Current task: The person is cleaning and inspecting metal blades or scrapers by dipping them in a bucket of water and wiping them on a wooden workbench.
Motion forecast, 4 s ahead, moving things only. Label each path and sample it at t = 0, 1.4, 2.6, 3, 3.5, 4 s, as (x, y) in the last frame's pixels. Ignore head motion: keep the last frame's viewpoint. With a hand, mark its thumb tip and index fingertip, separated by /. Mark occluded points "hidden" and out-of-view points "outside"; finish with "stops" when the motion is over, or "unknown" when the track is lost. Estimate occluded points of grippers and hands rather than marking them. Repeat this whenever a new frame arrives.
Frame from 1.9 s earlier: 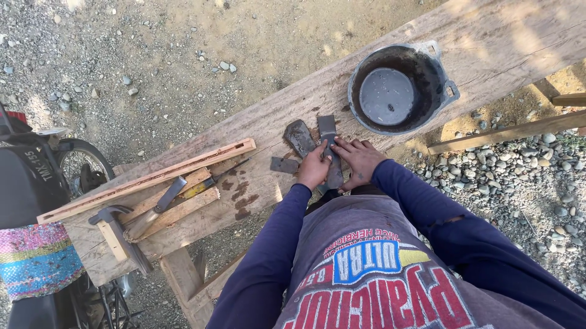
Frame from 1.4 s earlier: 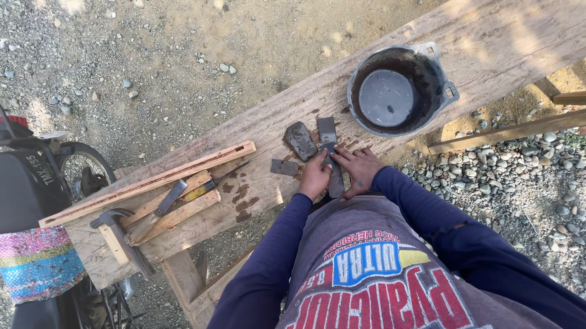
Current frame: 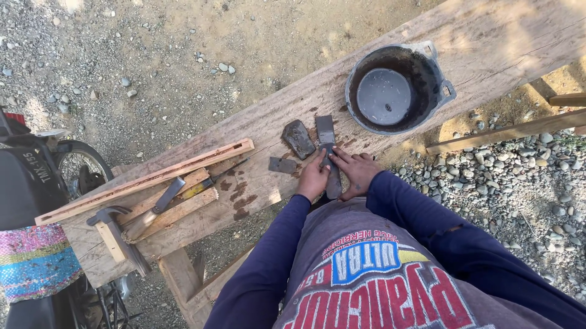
flat metal plane blade: (331, 173) (332, 173) (332, 174) (331, 163) stops
left hand: (328, 167)/(325, 148) (330, 168)/(326, 149) (330, 168)/(326, 150) (329, 157)/(325, 138) (330, 153)/(325, 135) (329, 159)/(325, 142)
right hand: (343, 203)/(331, 154) (344, 203)/(332, 154) (346, 203)/(333, 154) (344, 192)/(332, 144) (346, 188)/(332, 140) (346, 195)/(333, 147)

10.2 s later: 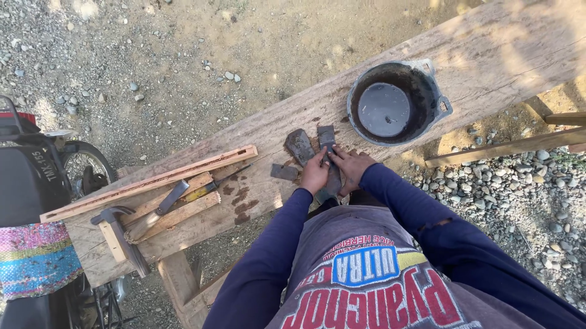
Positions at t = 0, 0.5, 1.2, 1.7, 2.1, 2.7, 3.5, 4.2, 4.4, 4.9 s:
flat metal plane blade: (331, 169) (329, 171) (331, 174) (329, 182) (332, 174) (332, 174) (332, 178) (332, 173) (332, 172) (331, 165)
right hand: (345, 199)/(330, 153) (338, 203)/(331, 154) (340, 205)/(330, 157) (340, 212)/(331, 164) (341, 204)/(331, 156) (340, 205)/(331, 156) (342, 208)/(333, 160) (342, 204)/(331, 154) (341, 203)/(332, 153) (342, 195)/(331, 147)

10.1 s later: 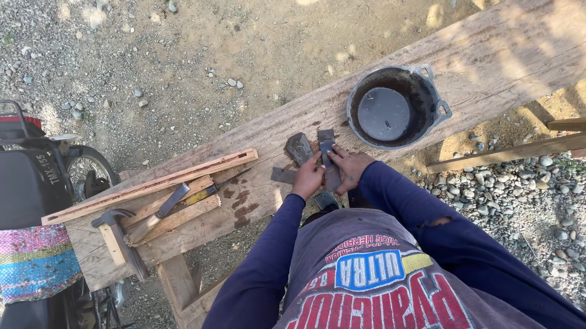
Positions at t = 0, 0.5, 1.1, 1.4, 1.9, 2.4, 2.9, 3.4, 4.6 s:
flat metal plane blade: (331, 166) (331, 169) (332, 169) (333, 168) (333, 179) (335, 170) (335, 175) (335, 180) (335, 168)
left hand: (323, 167)/(321, 152) (331, 202)/(324, 157) (336, 200)/(327, 155) (334, 198)/(326, 154) (338, 208)/(329, 162) (336, 200)/(329, 155) (337, 204)/(329, 159) (336, 210)/(330, 164) (336, 199)/(329, 153)
right hand: (341, 197)/(330, 151) (342, 196)/(330, 152) (341, 204)/(333, 152) (341, 200)/(334, 151) (345, 209)/(336, 161) (345, 201)/(335, 152) (345, 205)/(336, 156) (346, 210)/(336, 162) (343, 199)/(334, 150)

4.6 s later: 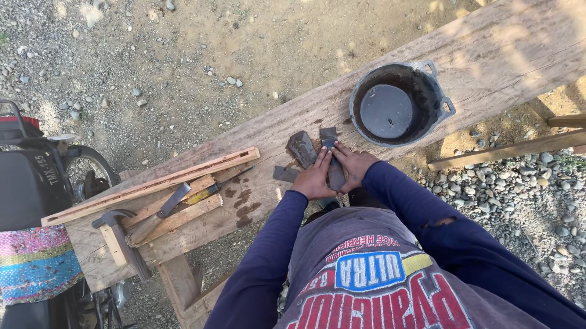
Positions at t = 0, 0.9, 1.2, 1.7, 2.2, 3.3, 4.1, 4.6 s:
flat metal plane blade: (334, 165) (333, 167) (333, 179) (334, 177) (334, 170) (333, 164) (334, 174) (333, 167)
left hand: (336, 197)/(328, 150) (336, 197)/(327, 151) (337, 209)/(328, 163) (339, 208)/(329, 162) (335, 199)/(328, 154) (337, 194)/(328, 149) (335, 205)/(328, 158) (336, 197)/(328, 151)
right hand: (343, 197)/(334, 147) (343, 196)/(333, 148) (342, 210)/(334, 161) (345, 208)/(336, 159) (344, 200)/(335, 150) (344, 194)/(334, 146) (345, 203)/(335, 155) (344, 197)/(335, 148)

